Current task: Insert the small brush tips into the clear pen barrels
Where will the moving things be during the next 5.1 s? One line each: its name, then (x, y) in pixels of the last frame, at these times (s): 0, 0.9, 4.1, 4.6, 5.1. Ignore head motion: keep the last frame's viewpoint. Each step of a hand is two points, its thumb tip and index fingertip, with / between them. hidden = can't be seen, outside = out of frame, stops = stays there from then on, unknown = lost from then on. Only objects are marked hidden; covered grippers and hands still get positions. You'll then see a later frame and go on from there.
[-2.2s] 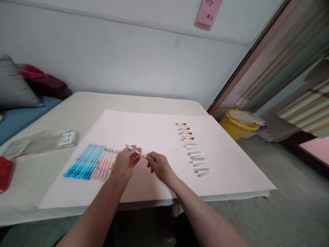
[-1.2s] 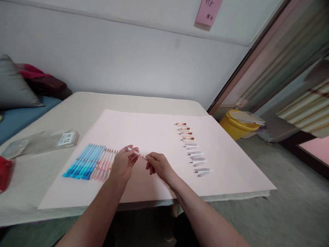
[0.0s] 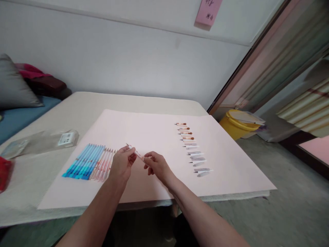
pink pen: (138, 154) (138, 157) hidden (117, 166) (117, 166)
left hand: (136, 148)/(132, 147) (137, 148)/(133, 148) (150, 164)/(153, 165) (147, 158)/(149, 157) (149, 157)/(152, 157)
right hand: (145, 158)/(144, 158) (141, 163)/(140, 165) unknown

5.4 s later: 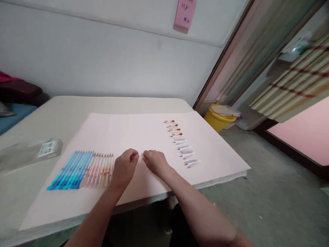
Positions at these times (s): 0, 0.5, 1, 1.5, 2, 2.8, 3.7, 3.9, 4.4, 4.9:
translucent grey pen front barrel: (190, 163) (190, 163) (188, 163) (153, 161) (141, 159) (143, 151) (139, 158) (135, 160) (125, 153) (119, 152)
thin pen refill: (193, 165) (193, 165) (192, 165) (155, 163) (144, 161) (145, 162) hidden hidden (142, 162) (134, 160)
translucent grey pen rear barrel: (194, 164) (193, 164) (192, 164) (155, 162) (143, 160) (148, 155) (144, 155) stops
left hand: (137, 156)/(139, 156) (134, 158)/(135, 160) (130, 158)/(131, 160) (133, 157)/(135, 159) (131, 153)/(132, 152) (134, 152)/(134, 152) (136, 159)/(135, 159) (138, 160)/(137, 159) (127, 153)/(126, 152) (119, 151)/(118, 150)
right hand: (145, 157)/(145, 157) (191, 154)/(186, 151) (193, 164)/(192, 163) (159, 165)/(158, 162) (148, 161)/(148, 161) (149, 155)/(149, 159) (146, 161)/(145, 160) (140, 162)/(141, 162) (151, 163)/(149, 163) (142, 164)/(142, 166)

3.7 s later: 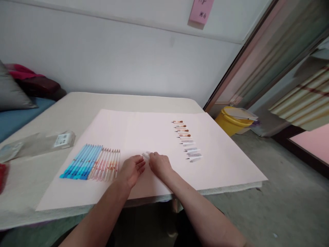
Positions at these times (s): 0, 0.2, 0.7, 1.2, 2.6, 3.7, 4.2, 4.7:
translucent grey pen front barrel: (145, 156) (141, 157) (133, 150) (127, 148) (128, 147) (135, 151) (131, 149) (137, 150)
thin pen refill: hidden hidden (148, 160) (141, 157) (141, 157) (143, 157) (141, 155) (144, 156)
left hand: (143, 157)/(141, 157) (145, 158)/(143, 157) (134, 150)/(133, 149) (126, 147)/(126, 146) (131, 147)/(127, 144) (140, 151)/(138, 152) (137, 147)/(135, 148) (142, 149)/(141, 151)
right hand: (152, 160)/(151, 158) (146, 160)/(148, 160) (157, 162)/(155, 162) (148, 163)/(148, 165) (150, 163)/(149, 165) (148, 161)/(147, 161) stops

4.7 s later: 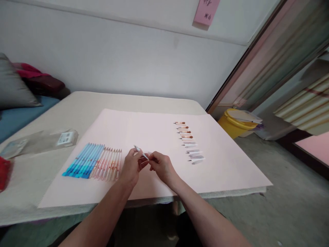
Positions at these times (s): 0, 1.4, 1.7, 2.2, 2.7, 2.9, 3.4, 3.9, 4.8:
translucent grey pen front barrel: (139, 150) (124, 147) (129, 147) (134, 148) (133, 147) (134, 147) (134, 148) (133, 150) (132, 150)
thin pen refill: (145, 156) (135, 151) (140, 153) hidden hidden hidden hidden hidden hidden
left hand: (144, 150)/(142, 151) (128, 145)/(126, 146) (135, 146)/(131, 148) (139, 148)/(137, 149) (138, 147)/(136, 147) (139, 147)/(137, 147) (139, 148)/(138, 148) (138, 148)/(135, 146) (136, 147)/(133, 145)
right hand: (151, 161)/(149, 162) (152, 160)/(153, 160) (152, 161)/(152, 161) (152, 160)/(152, 163) (149, 160)/(148, 164) (150, 158)/(147, 160) (148, 159)/(149, 166) (147, 161)/(149, 168) (144, 162)/(146, 170)

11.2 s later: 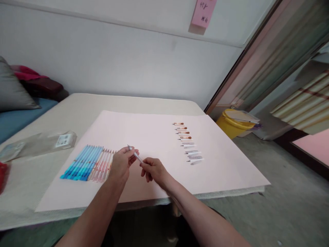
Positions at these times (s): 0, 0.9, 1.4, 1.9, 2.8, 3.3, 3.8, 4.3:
right hand: (141, 164)/(142, 168) (140, 166)/(142, 169) (142, 164)/(141, 168) (142, 169)/(143, 170) (145, 168)/(144, 166) (143, 170)/(143, 165) (143, 168)/(144, 166) (144, 171)/(144, 167)

